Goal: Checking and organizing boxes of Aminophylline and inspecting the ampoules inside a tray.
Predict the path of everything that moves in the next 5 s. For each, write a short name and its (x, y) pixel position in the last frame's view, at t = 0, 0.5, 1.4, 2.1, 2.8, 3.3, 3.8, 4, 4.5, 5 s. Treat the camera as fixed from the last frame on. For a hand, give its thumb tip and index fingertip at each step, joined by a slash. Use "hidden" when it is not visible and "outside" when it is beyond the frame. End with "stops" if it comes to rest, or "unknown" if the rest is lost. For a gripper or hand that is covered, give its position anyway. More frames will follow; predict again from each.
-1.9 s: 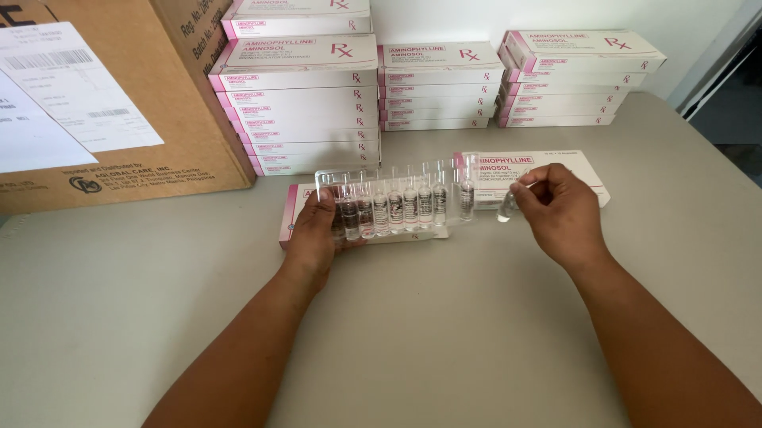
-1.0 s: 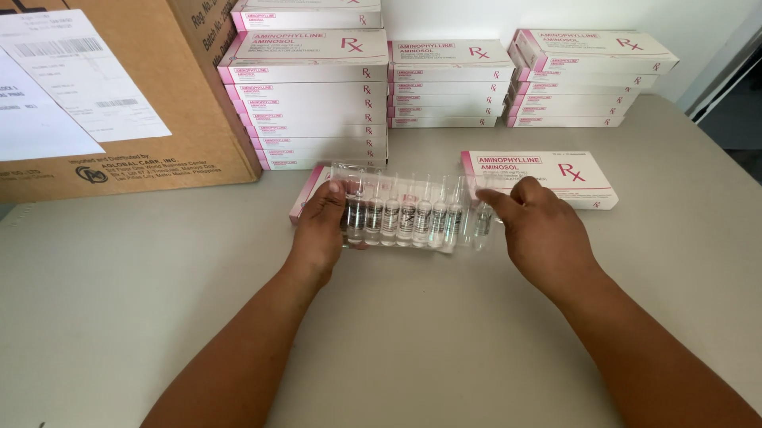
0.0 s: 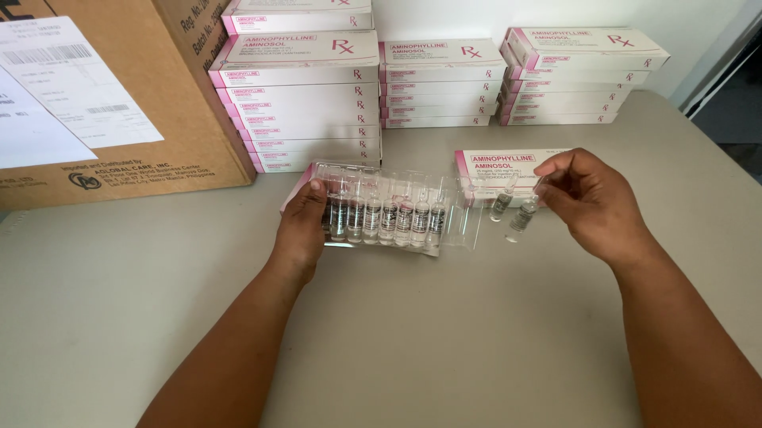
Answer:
clear plastic ampoule tray: (396, 209) (398, 209) (424, 227) (408, 216) (416, 224) (427, 241) (440, 300) (441, 299) (444, 273) (447, 278)
glass ampoule: (436, 224) (438, 221) (471, 244) (511, 216) hidden hidden (509, 210) stops
glass ampoule: (420, 222) (422, 222) (453, 243) (429, 229) (446, 237) (465, 253) (546, 205) (535, 200) (531, 200) (527, 201)
glass ampoule: (404, 221) (406, 221) (437, 241) (414, 227) (428, 235) (442, 253) (441, 304) (442, 304) (448, 280) (460, 286)
glass ampoule: (387, 220) (390, 219) (421, 239) (398, 224) (412, 233) (429, 252) (425, 295) (427, 296) (432, 275) (443, 285)
glass ampoule: (371, 220) (373, 219) (404, 237) (382, 222) (395, 230) (412, 251) (410, 288) (410, 287) (415, 270) (425, 284)
glass ampoule: (355, 219) (358, 218) (387, 235) (366, 221) (379, 228) (395, 249) (393, 280) (394, 281) (398, 266) (407, 282)
glass ampoule: (338, 218) (341, 217) (371, 232) (351, 219) (362, 226) (378, 246) (377, 273) (378, 274) (382, 263) (391, 280)
glass ampoule: hidden hidden (355, 231) (351, 228) (347, 224) (363, 245) (362, 268) (362, 268) (366, 260) (373, 280)
left hand: (317, 180)/(342, 190) (319, 180)/(344, 189) (351, 195)/(379, 206) (331, 184)/(353, 196) (339, 186)/(365, 200) (366, 202)/(390, 219) (389, 240)/(396, 222) (392, 239)/(393, 217) (389, 229)/(382, 208) (401, 244)/(397, 231)
right hand: (540, 189)/(537, 178) (527, 193)/(531, 182) (476, 225)/(489, 226) (522, 204)/(539, 200) (479, 226)/(482, 221) (468, 223)/(478, 236) (563, 177)/(577, 183) (547, 181)/(564, 182) (520, 195)/(526, 189) (453, 263)/(475, 270)

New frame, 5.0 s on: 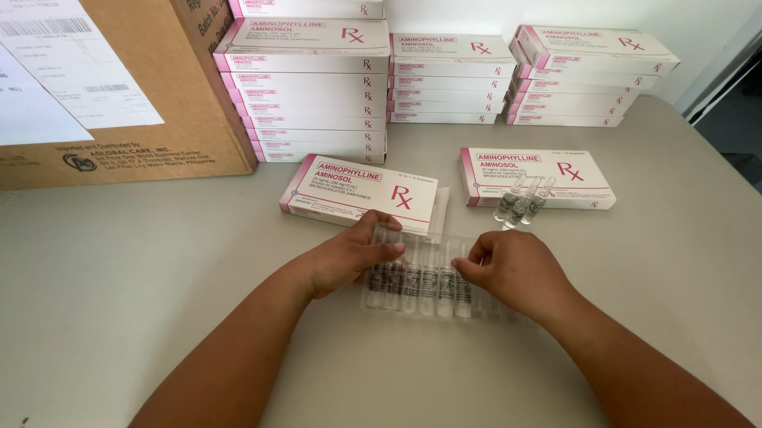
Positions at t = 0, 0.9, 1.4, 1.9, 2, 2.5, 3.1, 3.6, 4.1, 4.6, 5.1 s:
clear plastic ampoule tray: (450, 281) (454, 293) (455, 296) (454, 296) (455, 296) (456, 300) (458, 298) (458, 300) (463, 312) stops
glass ampoule: (463, 289) (534, 223) (531, 216) (531, 216) (531, 216) hidden hidden hidden hidden hidden hidden
glass ampoule: (445, 288) (444, 299) (443, 301) (444, 302) (446, 301) (461, 283) (529, 226) stops
glass ampoule: (427, 285) (425, 296) (425, 297) (425, 298) (426, 298) (426, 298) (427, 297) (428, 298) (436, 305) (513, 221) (507, 231)
glass ampoule: (410, 283) (408, 292) (408, 293) (409, 295) (409, 294) (409, 294) (410, 293) (412, 294) (416, 302) stops
glass ampoule: (393, 281) (390, 288) (391, 290) (392, 291) (392, 291) (392, 290) (393, 290) (394, 290) (398, 299) stops
glass ampoule: (375, 279) (375, 285) (375, 286) (375, 287) (376, 287) (376, 286) (376, 286) (377, 287) (380, 297) stops
left hand: (405, 244)/(400, 231) (402, 252)/(398, 240) (402, 250)/(398, 238) (404, 251)/(400, 239) (405, 251)/(401, 239) (401, 254)/(401, 240) (403, 254)/(400, 241) (400, 261)/(404, 241) (408, 284)/(410, 242) (406, 283)/(409, 243) (401, 275)/(408, 243)
right hand: (456, 266)/(478, 273) (543, 209)/(557, 206) (540, 200)/(557, 187) (465, 278)/(444, 266) (462, 277)/(443, 265) (490, 256)/(483, 250) (545, 205)/(540, 196) (497, 236)/(488, 224) (458, 278)/(449, 266) (537, 201)/(529, 190) (519, 219)/(507, 202)

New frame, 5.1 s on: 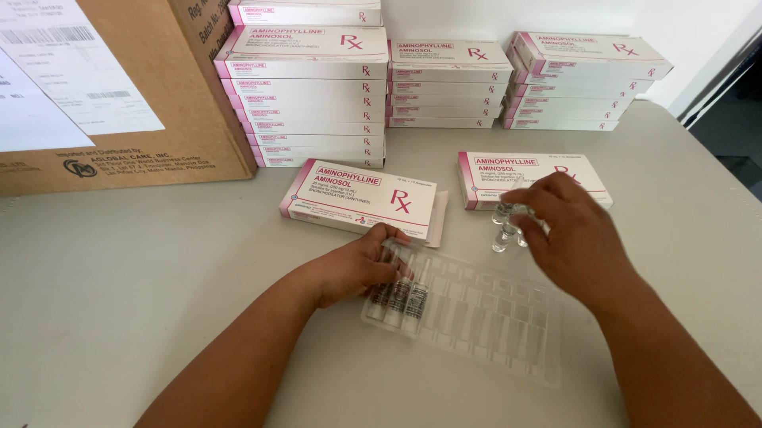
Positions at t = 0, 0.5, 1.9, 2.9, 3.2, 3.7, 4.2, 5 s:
clear plastic ampoule tray: (462, 311) (466, 320) (471, 326) (477, 326) (479, 329) (488, 332) (493, 341) (490, 338)
glass ampoule: (414, 304) (423, 312) hidden (494, 227) stops
glass ampoule: (398, 300) (404, 308) (408, 312) (537, 224) (528, 225) hidden hidden hidden
glass ampoule: (380, 297) (387, 306) (391, 311) (391, 306) (390, 307) (403, 302) (414, 306) (425, 291)
left hand: (401, 278)/(407, 247) (402, 291)/(416, 251) (405, 296)/(422, 252) (408, 303)/(427, 249) (404, 298)/(427, 250) (409, 295)/(431, 243) (430, 273)/(445, 243) (426, 264)/(443, 233)
right hand: (517, 222)/(504, 205) (442, 289)/(431, 279) (445, 282)/(423, 266) (561, 203)/(554, 195) (542, 215)/(533, 206) (486, 261)/(472, 248) (440, 280)/(435, 269) (447, 275)/(441, 266)

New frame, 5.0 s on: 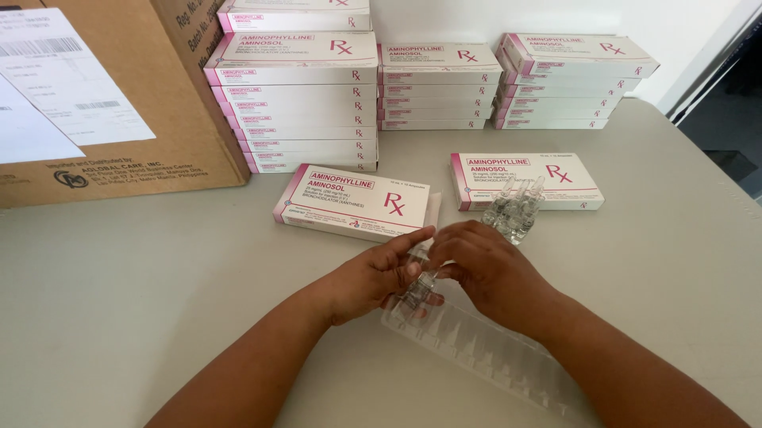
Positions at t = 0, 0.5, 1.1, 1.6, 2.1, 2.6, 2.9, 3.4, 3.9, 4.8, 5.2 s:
clear plastic ampoule tray: (483, 335) (480, 333) (469, 281) (489, 298) (499, 302) (482, 291) (483, 299) (484, 304) (480, 299) stops
glass ampoule: hidden hidden hidden hidden hidden hidden hidden hidden hidden (525, 228) (449, 300)
glass ampoule: (497, 234) (497, 234) (497, 234) (497, 234) (497, 234) (497, 234) (500, 234) (432, 295) (421, 306) stops
glass ampoule: (418, 291) (461, 223) (464, 231) (426, 297) (424, 304) (403, 295) (401, 299) stops
left hand: (418, 264)/(435, 233) (414, 265)/(428, 238) (391, 230)/(406, 206) (417, 256)/(437, 226) (424, 282)/(439, 226) (405, 280)/(422, 229) (403, 284)/(425, 233) (414, 281)/(429, 237) (419, 295)/(424, 229) (416, 275)/(418, 231) (422, 279)/(422, 234)
right hand: (439, 274)/(433, 266) (505, 205)/(496, 204) (510, 209)/(505, 203) (451, 273)/(449, 254) (432, 287)/(427, 253) (512, 218)/(517, 203) (512, 217)/(516, 211) (454, 260)/(452, 249) (442, 264)/(443, 253) (541, 203)/(545, 198) (459, 257)/(453, 250)

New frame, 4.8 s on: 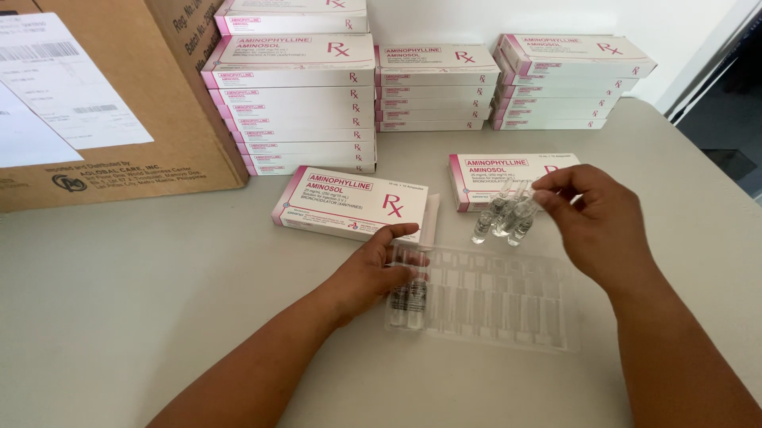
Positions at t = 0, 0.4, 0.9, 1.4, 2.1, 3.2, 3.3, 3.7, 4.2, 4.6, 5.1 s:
glass ampoule: (522, 226) (446, 298) (429, 306) stops
glass ampoule: (483, 225) (483, 225) (483, 225) (483, 225) (448, 303) stops
glass ampoule: hidden hidden hidden hidden hidden (520, 225) (521, 224) (520, 223) (488, 271) (465, 307) (464, 306)
left hand: (414, 274)/(415, 231) (419, 278)/(419, 234) (436, 297)/(418, 224) (431, 280)/(418, 230) (425, 270)/(413, 227) stops
right hand: (537, 201)/(541, 196) (456, 255)/(450, 249) (489, 216)/(492, 208) (492, 210)/(490, 194) (459, 260)/(457, 254) (546, 200)/(553, 191) (542, 203)/(547, 190) (541, 203)/(546, 199) (516, 226)/(511, 225) (473, 263)/(476, 266) (467, 257)/(478, 253)

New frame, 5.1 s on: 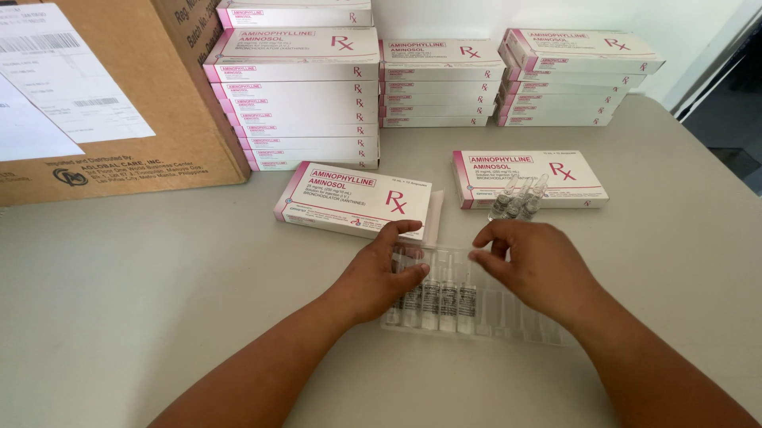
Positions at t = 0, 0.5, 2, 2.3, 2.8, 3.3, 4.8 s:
glass ampoule: hidden (527, 203) (527, 203) (527, 203) (527, 203) (527, 203) (499, 313)
glass ampoule: hidden (523, 214) (483, 308) stops
right hand: (471, 255)/(481, 252) (553, 189)/(550, 173) (484, 265)/(491, 262) (469, 281)/(499, 277) (465, 289)/(504, 277) (550, 190)/(562, 174) (494, 293)/(529, 271)

